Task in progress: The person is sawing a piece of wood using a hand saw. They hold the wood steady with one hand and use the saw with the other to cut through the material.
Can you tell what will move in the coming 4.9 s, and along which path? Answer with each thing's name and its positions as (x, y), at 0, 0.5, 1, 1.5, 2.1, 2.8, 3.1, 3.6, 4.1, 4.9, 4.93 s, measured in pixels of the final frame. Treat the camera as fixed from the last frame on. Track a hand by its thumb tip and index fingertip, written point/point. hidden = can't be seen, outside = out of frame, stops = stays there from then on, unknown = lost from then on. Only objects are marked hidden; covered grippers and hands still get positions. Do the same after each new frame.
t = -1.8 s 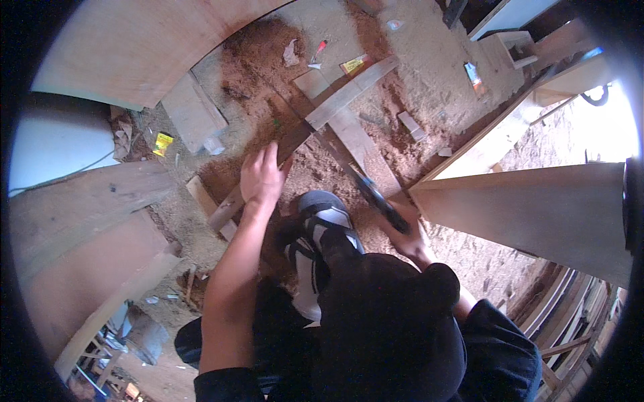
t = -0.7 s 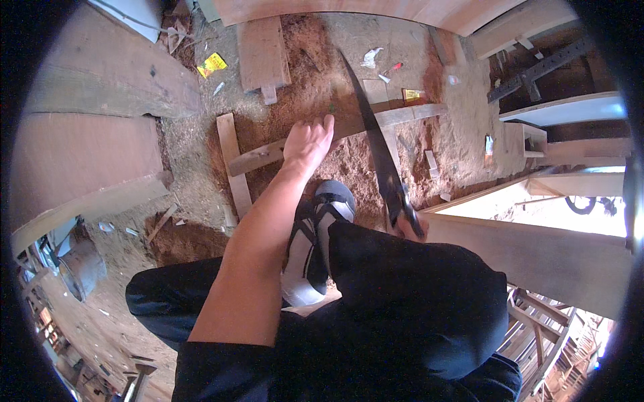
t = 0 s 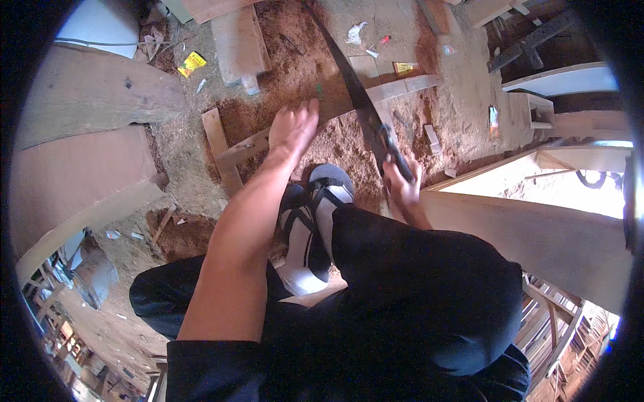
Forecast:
hand saw with black handle: (361, 100) (368, 126) (373, 135) (369, 140) (370, 171) (364, 140) (372, 171) (369, 159) (368, 150) (367, 143) (367, 144)
long curved piece of wood: (326, 107) (336, 118) (339, 121) (341, 119) (342, 117) (338, 116) stops
left hand: (308, 125)/(307, 112) (328, 136)/(312, 114) (328, 136)/(312, 117) (328, 135)/(312, 118) (331, 132)/(313, 117) (324, 130)/(307, 113) (331, 131)/(314, 114) (329, 131)/(312, 114) stops
right hand: (392, 167)/(389, 174) (389, 194)/(390, 202) (389, 201)/(383, 213) (375, 212)/(374, 217) (376, 220)/(377, 216) (372, 204)/(374, 201) (379, 226)/(381, 219) (381, 223)/(382, 220) (377, 215)/(379, 209) (375, 204)/(373, 207) (375, 204)/(374, 207)

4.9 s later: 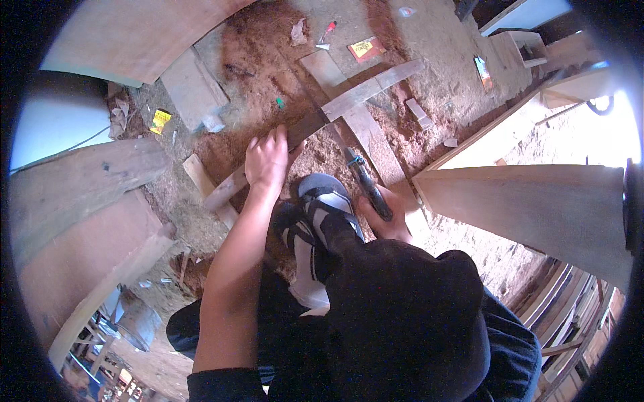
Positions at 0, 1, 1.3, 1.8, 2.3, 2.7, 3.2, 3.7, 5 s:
hand saw with black handle: (338, 141) (340, 132) (339, 127) (334, 129) (347, 150) (336, 135) (353, 158) (341, 150) (326, 117)
long curved piece of wood: (307, 125) (304, 122) (309, 121) (306, 119) (308, 117) (307, 117) (308, 117) (304, 114) (297, 114)
left hand: (301, 143)/(279, 131) (301, 141)/(283, 128) (301, 140)/(281, 127) (294, 143)/(272, 127) (302, 139)/(279, 128) (295, 140)/(274, 129) (300, 138)/(277, 125) (294, 136)/(269, 126) (288, 134)/(273, 121)
right hand: (363, 201)/(365, 203) (363, 201)/(367, 194) (366, 199)/(371, 192) (364, 198)/(364, 189) (378, 213)/(378, 204) (366, 204)/(361, 194) (378, 212)/(377, 203) (376, 217)/(378, 220) (369, 178)/(371, 172)

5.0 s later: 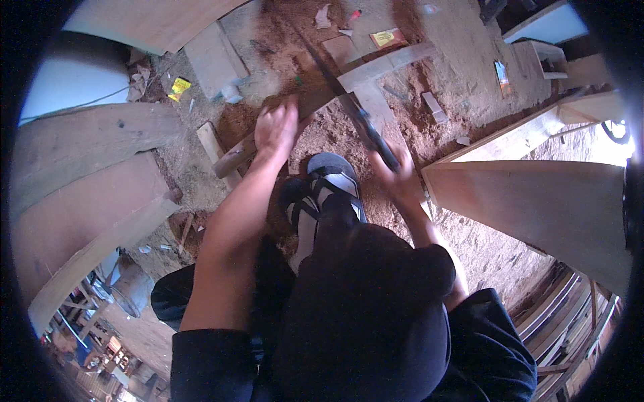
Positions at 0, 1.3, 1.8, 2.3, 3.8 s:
hand saw with black handle: (345, 100) (365, 107) (372, 114) (370, 114) (336, 79)
left hand: (306, 113)/(292, 100) (302, 110)/(303, 95) (308, 110)/(306, 92) (309, 110)/(305, 91) (314, 116)/(296, 98)
right hand: (381, 165)/(384, 160) (398, 165)/(399, 169) (397, 168)/(402, 175) (395, 167)/(393, 168) (380, 146)/(384, 143)

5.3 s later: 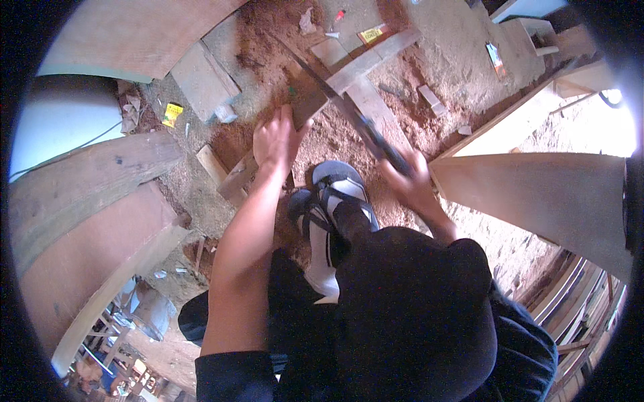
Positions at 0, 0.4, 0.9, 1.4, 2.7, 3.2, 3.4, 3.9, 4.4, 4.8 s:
hand saw with black handle: (342, 106) (343, 92) (348, 103) (345, 109) (358, 120) (360, 123) (366, 133) (360, 125) (359, 124) (354, 110)
long curved piece of wood: (312, 100) (320, 97) (317, 99) (308, 101) (327, 110) (328, 110) (330, 110) (330, 108) (330, 107) (326, 102)
right hand: (390, 163)/(390, 162) (382, 152)/(386, 148) (384, 161)/(390, 158) (393, 168)/(393, 165) (389, 181)/(389, 180) (391, 191)/(391, 190) (396, 201)/(397, 199) (390, 193)/(389, 188) (388, 194)/(388, 192) (384, 178)/(385, 180)

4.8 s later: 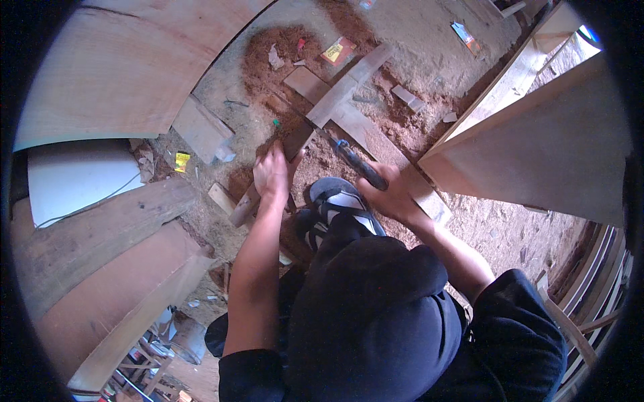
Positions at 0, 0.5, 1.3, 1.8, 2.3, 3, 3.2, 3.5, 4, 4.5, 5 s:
hand saw with black handle: (322, 131) (325, 132) (327, 140) (349, 163) (357, 164) (304, 126) (329, 140) (322, 135) (328, 138) (322, 137) (342, 158)
right hand: (363, 185)/(366, 187) (367, 184)/(368, 183) (368, 192)/(371, 191) (382, 209)/(390, 212) (389, 209)/(387, 195) (347, 170)/(349, 166) (370, 183)/(373, 185) (363, 173)/(370, 176) (365, 183)/(369, 181) (365, 186)/(369, 185) (374, 204)/(374, 199)

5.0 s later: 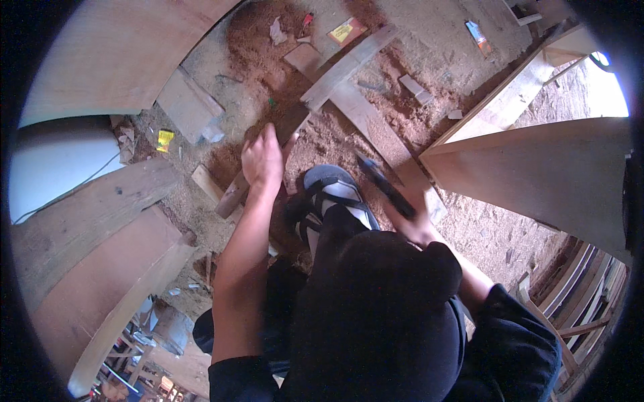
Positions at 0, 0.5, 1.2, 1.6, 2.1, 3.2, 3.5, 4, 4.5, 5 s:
hand saw with black handle: (347, 146) (368, 160) (318, 112) (318, 105) (315, 105) (337, 132) (320, 112) (318, 109) (324, 119) (336, 139)
long curved piece of wood: (296, 113) (299, 111) (297, 111) (303, 108) (302, 107) (293, 111) (295, 107) (294, 104) (297, 106) (309, 121)
right hand: (378, 198)/(378, 192) (391, 205)/(392, 201) (362, 171)/(361, 167) (360, 158)/(364, 153) (352, 152)/(355, 154) (372, 184)/(371, 178) (363, 169)/(365, 165) (358, 160)/(360, 154) (363, 170)/(370, 169) (364, 194)/(366, 191)

